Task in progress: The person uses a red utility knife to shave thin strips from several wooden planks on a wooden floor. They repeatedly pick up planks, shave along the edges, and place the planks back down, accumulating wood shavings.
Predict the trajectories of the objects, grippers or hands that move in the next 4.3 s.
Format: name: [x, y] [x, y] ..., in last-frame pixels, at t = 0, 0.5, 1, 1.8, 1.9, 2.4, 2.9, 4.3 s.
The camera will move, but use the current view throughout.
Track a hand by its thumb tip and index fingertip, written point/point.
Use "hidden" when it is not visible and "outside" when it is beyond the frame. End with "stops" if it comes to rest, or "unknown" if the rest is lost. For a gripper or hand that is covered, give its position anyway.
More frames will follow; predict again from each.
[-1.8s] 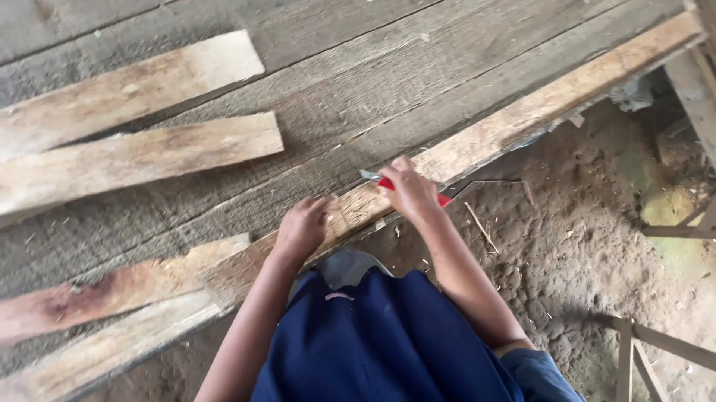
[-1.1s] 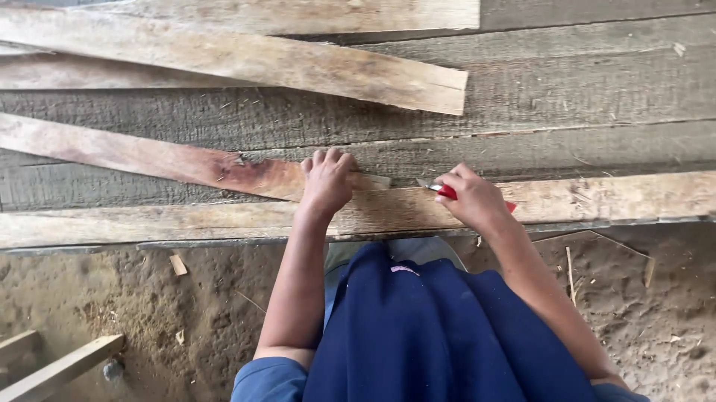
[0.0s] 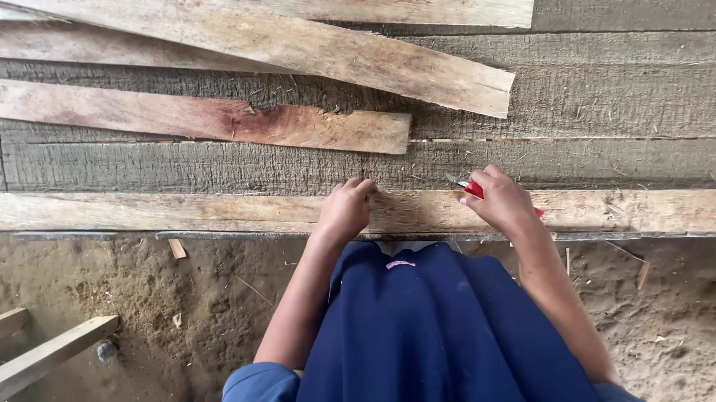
red utility knife: [483, 193] [495, 202] [596, 205] [531, 182] [493, 204] [414, 219] [380, 250] [372, 248]
rough cream wood strip: [571, 211] [609, 214] outside [643, 215] [621, 219] [557, 208] stops
left hand: [366, 205]/[373, 193] [380, 225]/[390, 191] [487, 226]/[506, 204] [394, 209]/[403, 202] [367, 212]/[372, 198] [369, 226]/[373, 189] [356, 221]/[366, 189] [353, 218]/[366, 189]
right hand: [465, 202]/[471, 195] [486, 205]/[482, 191] [591, 202]/[586, 190] [522, 185]/[525, 172] [477, 194]/[482, 183] [396, 203]/[404, 194] [369, 223]/[380, 223] [360, 222]/[375, 228]

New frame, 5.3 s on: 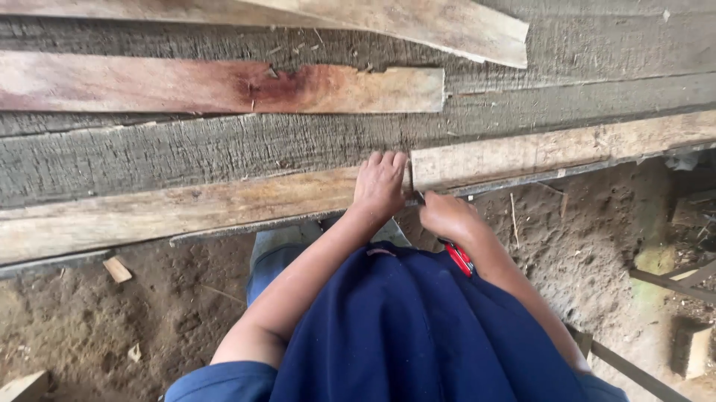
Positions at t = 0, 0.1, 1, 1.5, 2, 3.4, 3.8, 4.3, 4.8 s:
red utility knife: [450, 243] [446, 233] [440, 236] [452, 233] [446, 229] [416, 175] [416, 193] [418, 199] [451, 239]
left hand: [396, 191]/[398, 170] [397, 193]/[398, 172] [397, 185]/[399, 170] [399, 188]/[400, 168] [396, 189]/[399, 168] [405, 192]/[403, 150] stops
right hand: [422, 205]/[428, 209] [422, 197]/[428, 202] [421, 201]/[425, 202] [417, 204]/[422, 205] [425, 194]/[432, 201] [413, 179]/[420, 184] [417, 199]/[425, 203] [421, 204]/[426, 208] [419, 207]/[427, 210]

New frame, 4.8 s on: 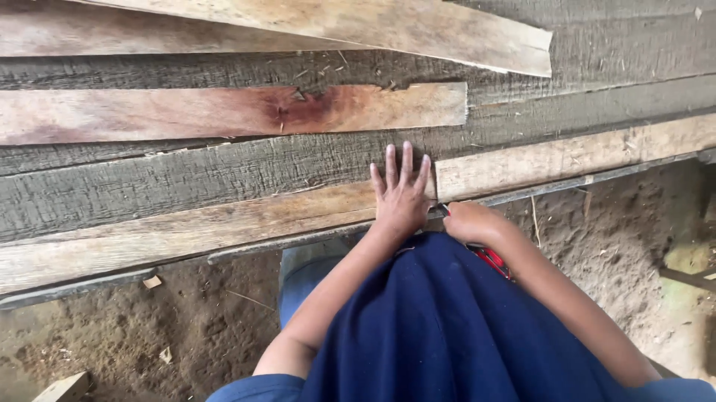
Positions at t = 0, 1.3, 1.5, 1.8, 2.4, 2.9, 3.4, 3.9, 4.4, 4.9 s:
red utility knife: [479, 248] [473, 131] stops
left hand: [429, 203]/[429, 158] [425, 201]/[430, 170] [423, 200]/[432, 170] [427, 199]/[425, 167] [424, 199]/[424, 170] [417, 194]/[426, 171] [417, 193]/[425, 168] [434, 182]/[423, 175] [439, 187]/[435, 177] [435, 184]/[435, 176]
right hand: [446, 218]/[454, 220] [449, 168]/[449, 159] [437, 177]/[444, 171] [436, 174]/[439, 169] [436, 175]/[438, 174] [438, 176]/[437, 180] [438, 175]/[438, 178] [445, 172]/[442, 178] [445, 170]/[432, 171] [440, 172]/[447, 185]

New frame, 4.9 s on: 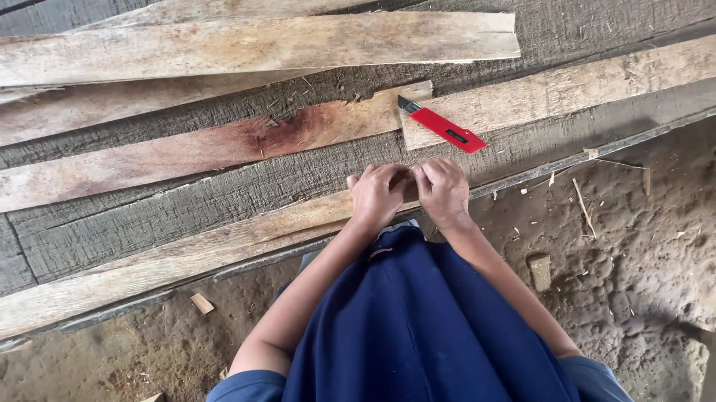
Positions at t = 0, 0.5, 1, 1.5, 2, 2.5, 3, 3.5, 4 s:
red utility knife: [443, 125] [443, 125] [443, 125] [443, 125] [443, 125] [443, 125] [443, 125] [436, 115] [443, 108]
long pale wood strip with yellow-brown grain: [190, 254] [190, 254] [190, 254] [190, 254] [190, 254] [190, 254] [179, 264] [186, 262] [220, 248]
rough cream wood strip: [582, 86] [582, 86] [582, 86] [582, 86] [582, 86] [582, 86] [582, 86] [582, 86] [600, 81]
left hand: [406, 181]/[407, 174] [404, 174]/[403, 167] [405, 180]/[402, 168] [420, 200]/[415, 171] [412, 196]/[407, 192] [410, 200]/[407, 193] [351, 208]/[342, 188] [357, 211]/[359, 188] [445, 180]/[444, 182]
right hand: [412, 169]/[422, 181] [434, 181]/[435, 186] [423, 194]/[425, 203] [422, 194]/[419, 203] [418, 204]/[414, 215] [389, 265]/[387, 258] [416, 197]/[413, 172] [444, 136]/[441, 107] [441, 130]/[443, 98]

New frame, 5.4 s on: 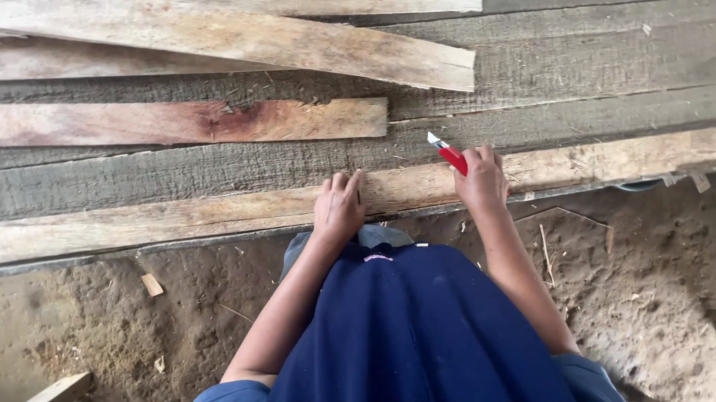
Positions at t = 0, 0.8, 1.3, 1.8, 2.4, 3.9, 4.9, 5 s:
red utility knife: [459, 162] [507, 158] [356, 177] [229, 209] [219, 213] [308, 56] [240, 56] [236, 52]
long pale wood strip with yellow-brown grain: [151, 222] [176, 219] [82, 236] [64, 235] [27, 242] [16, 251] stops
rough cream wood strip: [559, 168] [585, 164] [512, 176] stops
wide yellowish wood strip: [229, 36] [229, 36] [229, 36] [229, 36] [229, 36] [144, 28] [212, 146] [220, 145]
left hand: [369, 208]/[358, 173] [384, 199]/[383, 171] [248, 204]/[238, 184] [131, 214]/[120, 210] [115, 221]/[101, 218] [260, 170]/[259, 164] [217, 138]/[226, 152] [226, 143]/[234, 153]
right hand: [459, 173]/[464, 162] [503, 166]/[510, 157] [353, 186]/[352, 168] [239, 220]/[226, 197] [233, 223]/[218, 201] [309, 90]/[302, 18] [248, 84]/[236, 53] [245, 84]/[230, 60]

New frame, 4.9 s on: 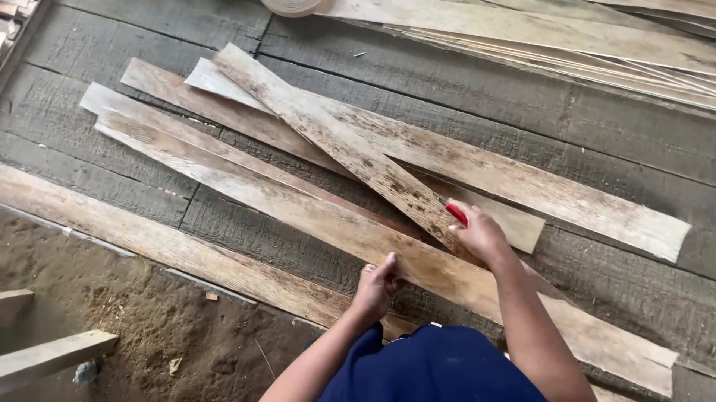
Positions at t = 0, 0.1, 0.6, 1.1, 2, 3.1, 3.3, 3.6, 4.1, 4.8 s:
red utility knife: [461, 216] [463, 215] [490, 177] [486, 206] [539, 237] [518, 261] [513, 267] [499, 287] [452, 273] [386, 117]
wide yellowish wood strip: [369, 241] [373, 241] [382, 267] [393, 274] stops
dark-speckled wood strip: [375, 170] [371, 168] [174, 180] stops
whitish wood strip with brown flecks: [436, 154] [436, 154] [419, 147] [385, 217] [371, 243] stops
pinkish-brown wood strip: [308, 148] [308, 148] [308, 148] [308, 148] [381, 174] [341, 170] [339, 170] [321, 168] [318, 183] [291, 72]
left hand: [394, 253]/[391, 263] [395, 257]/[394, 264] [403, 263]/[410, 303] [357, 220]/[362, 227] [338, 173]/[342, 171] [348, 183]/[345, 188] [345, 187]/[344, 191] [326, 201]/[314, 190] [296, 189]/[288, 194] [272, 80]/[245, 67]
right hand: [451, 234]/[451, 205] [452, 235]/[446, 210] [491, 193]/[491, 141] [465, 221]/[469, 199] [555, 218]/[549, 233] [503, 267]/[526, 221] [497, 275]/[524, 230] [480, 295]/[490, 259] [427, 286]/[457, 229] [374, 132]/[380, 98]

